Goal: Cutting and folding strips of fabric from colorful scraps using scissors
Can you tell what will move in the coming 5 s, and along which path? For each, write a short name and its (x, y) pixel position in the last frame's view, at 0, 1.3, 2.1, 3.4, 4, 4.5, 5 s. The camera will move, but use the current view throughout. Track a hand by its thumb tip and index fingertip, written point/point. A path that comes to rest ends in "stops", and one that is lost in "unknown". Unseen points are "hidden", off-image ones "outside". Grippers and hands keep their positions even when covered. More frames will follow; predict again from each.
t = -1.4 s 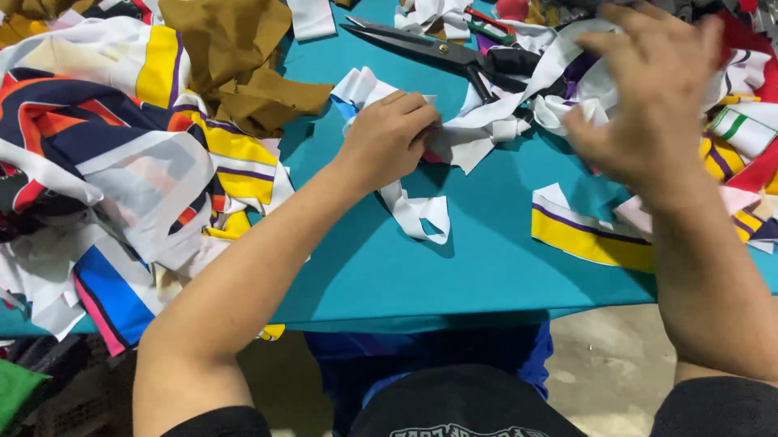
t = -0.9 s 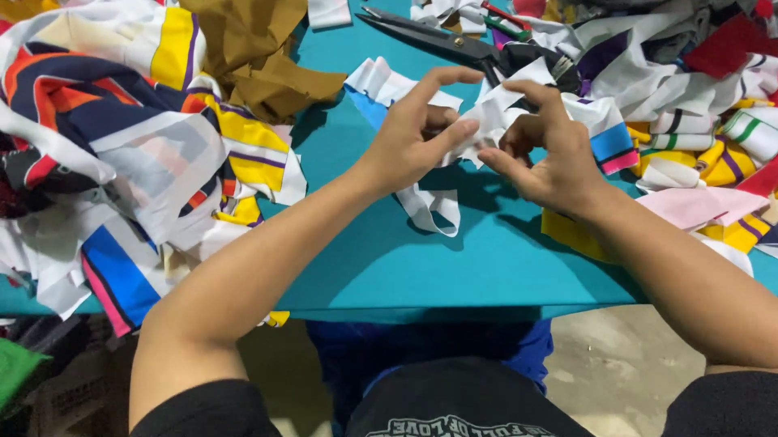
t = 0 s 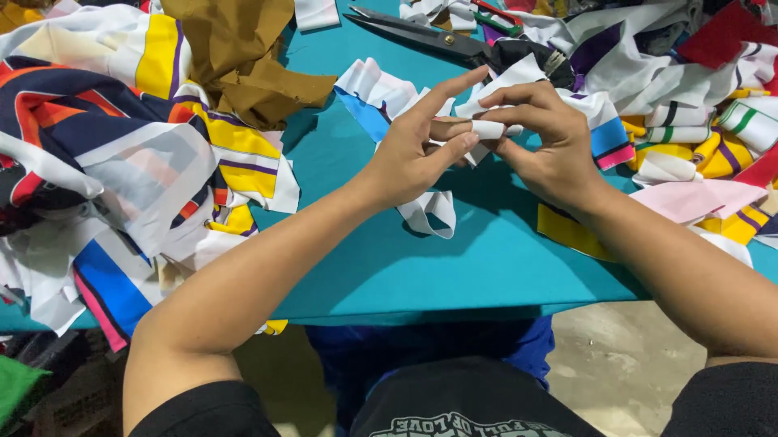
narrow white fabric strip: (484, 134) (454, 109) (486, 127) (416, 19) (423, 13) outside outside
left hand: (477, 137)/(481, 72) (383, 42)/(383, 38) (499, 174)/(505, 165) outside (388, 53)/(392, 53) outside outside
right hand: (485, 133)/(480, 119) (488, 155)/(473, 149) (497, 121)/(476, 108) (528, 106)/(549, 73) (512, 116)/(520, 91) stops

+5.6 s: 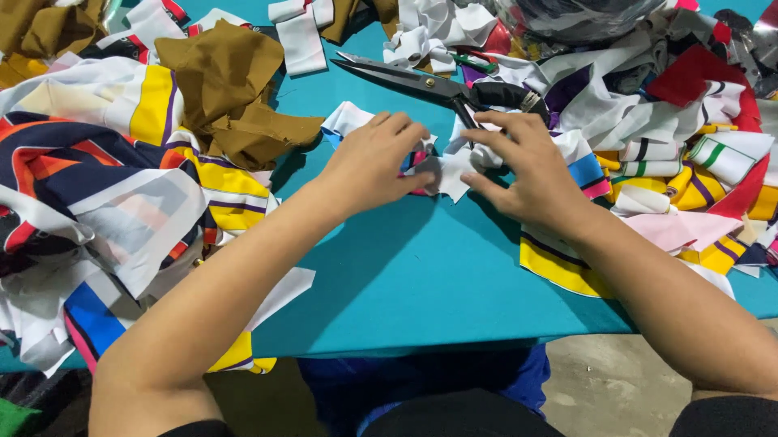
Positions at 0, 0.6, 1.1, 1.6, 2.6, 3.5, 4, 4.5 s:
long blue, pink and white fabric strip: (416, 158) (406, 160) (369, 134) (396, 147) (385, 201) (452, 179) (423, 185) (411, 183)
white fabric scrap with jagged end: (452, 170) (472, 143) (524, 125) (496, 142) (509, 126) stops
left hand: (426, 172)/(423, 139) (405, 158)/(399, 158) (366, 118)/(352, 114) (397, 162)/(409, 134) (410, 199)/(423, 172) (412, 213)/(423, 206) (447, 206)/(443, 165) (428, 191)/(417, 204)
right hand: (466, 169)/(462, 134) (490, 143)/(480, 145) (532, 112)/(524, 116) (480, 155)/(492, 114) (485, 176)/(471, 172) (573, 86)/(577, 94) (477, 161)/(478, 147) (476, 170)/(479, 163)

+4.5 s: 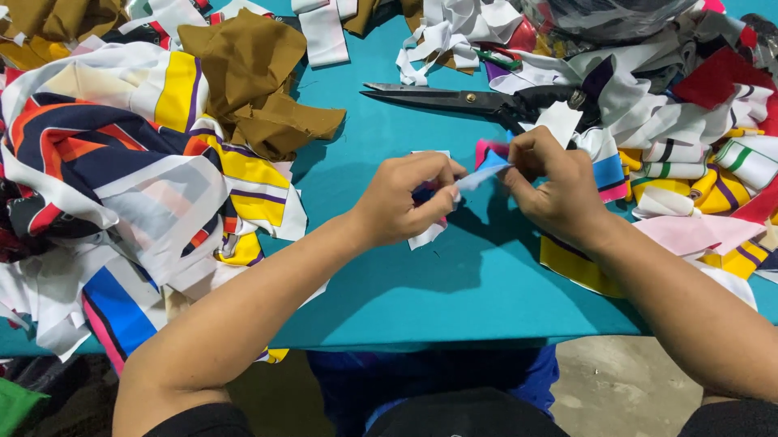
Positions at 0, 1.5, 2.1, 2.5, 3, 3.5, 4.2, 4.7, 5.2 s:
long blue, pink and white fabric strip: (479, 170) (473, 179) (469, 184) (472, 184) (465, 184) (461, 169) (482, 167) (468, 190) (444, 181)
left hand: (457, 186)/(445, 199) (451, 174)/(469, 184) (450, 177)/(466, 192) (450, 171)/(465, 188) (447, 169)/(468, 177) (447, 165)/(475, 143) (462, 186)/(487, 135) (434, 145)/(440, 131) unknown
right hand: (501, 167)/(506, 161) (504, 153)/(499, 144) (498, 162)/(492, 151) (500, 164)/(492, 154) (497, 167)/(487, 157) (491, 157)/(507, 119) (464, 191)/(461, 183) (497, 185)/(475, 180) (472, 133)/(455, 130)

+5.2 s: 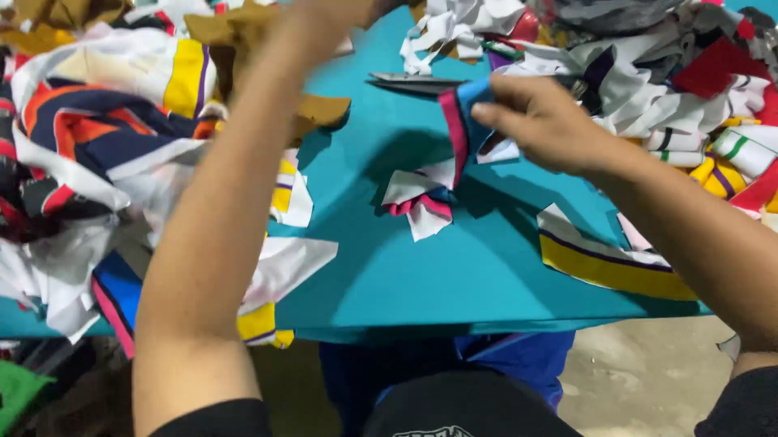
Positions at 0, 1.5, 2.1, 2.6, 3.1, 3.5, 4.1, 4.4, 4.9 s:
long blue, pink and white fabric strip: (447, 164) (440, 164) (448, 164) (444, 129) (433, 110) (441, 133) (452, 154) (446, 147) (444, 147)
right hand: (476, 116)/(459, 114) (461, 155)/(462, 114) (445, 189)/(441, 177) (504, 175)/(478, 155) (511, 129)/(493, 115) (509, 157)/(487, 157) (492, 169)/(470, 158) (492, 149)/(476, 150) (493, 144)/(473, 128)

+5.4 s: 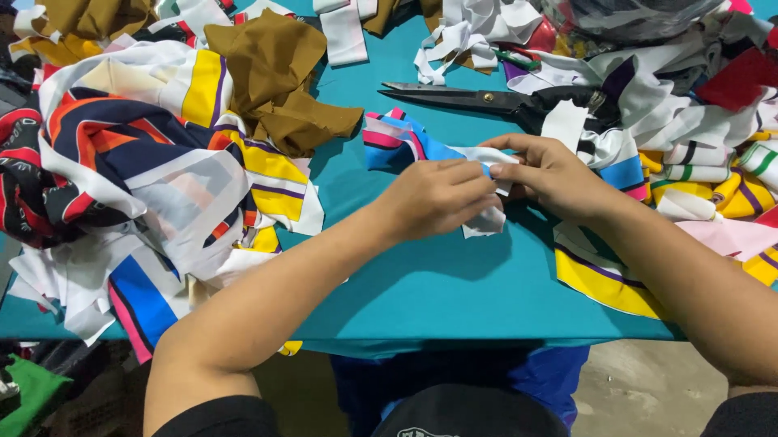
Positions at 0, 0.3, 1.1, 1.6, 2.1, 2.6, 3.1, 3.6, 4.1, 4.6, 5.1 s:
long blue, pink and white fabric strip: (425, 148) (453, 154) (413, 142) (417, 134) (446, 144) (463, 166) (460, 162) (436, 146) (447, 165) (443, 165) (444, 172)
left hand: (499, 201)/(490, 190) (450, 129)/(447, 131) (348, 66)/(313, 53) (468, 170)/(498, 168) (467, 171)/(455, 154) (445, 164)/(478, 144) (450, 160)/(462, 137) (457, 181)/(465, 168) (478, 172)/(456, 164) (478, 168)/(447, 181) (478, 171)/(453, 186)
right hand: (492, 165)/(477, 147) (501, 158)/(496, 146) (505, 149)/(502, 146) (497, 156)/(484, 154) (503, 152)/(493, 128) (504, 156)/(490, 152) (507, 152)/(498, 123) (516, 142)/(529, 90) (496, 146)/(491, 142) (485, 168)/(480, 151) (470, 188)/(469, 172)

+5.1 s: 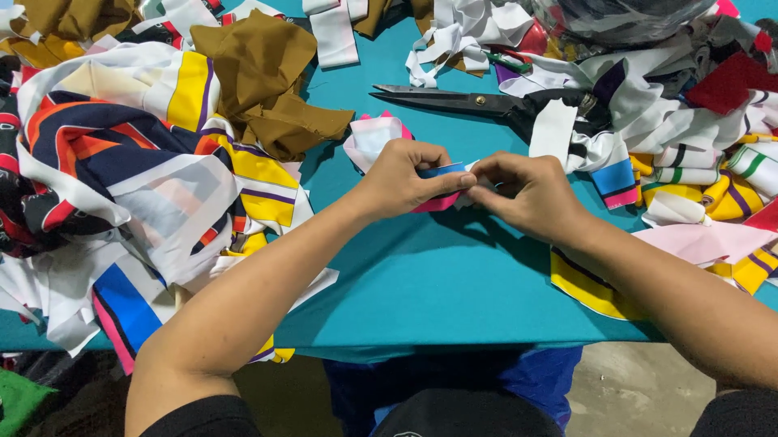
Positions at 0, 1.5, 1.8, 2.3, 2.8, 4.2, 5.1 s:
long blue, pink and white fabric strip: (438, 176) (440, 170) (438, 168) (438, 165) (437, 170) (501, 121) (529, 157)
left hand: (472, 174)/(447, 190) (469, 168)/(470, 159) (468, 163)/(460, 156) (463, 162)/(466, 151) (472, 166)/(465, 166) (422, 158)/(422, 147) (345, 220)/(352, 235)
right hand: (464, 192)/(463, 176) (481, 175)/(477, 122) (476, 173)/(470, 137) (463, 179)/(464, 155) (465, 177)/(464, 164) (605, 70)/(598, 69) (667, 48)/(667, 38)

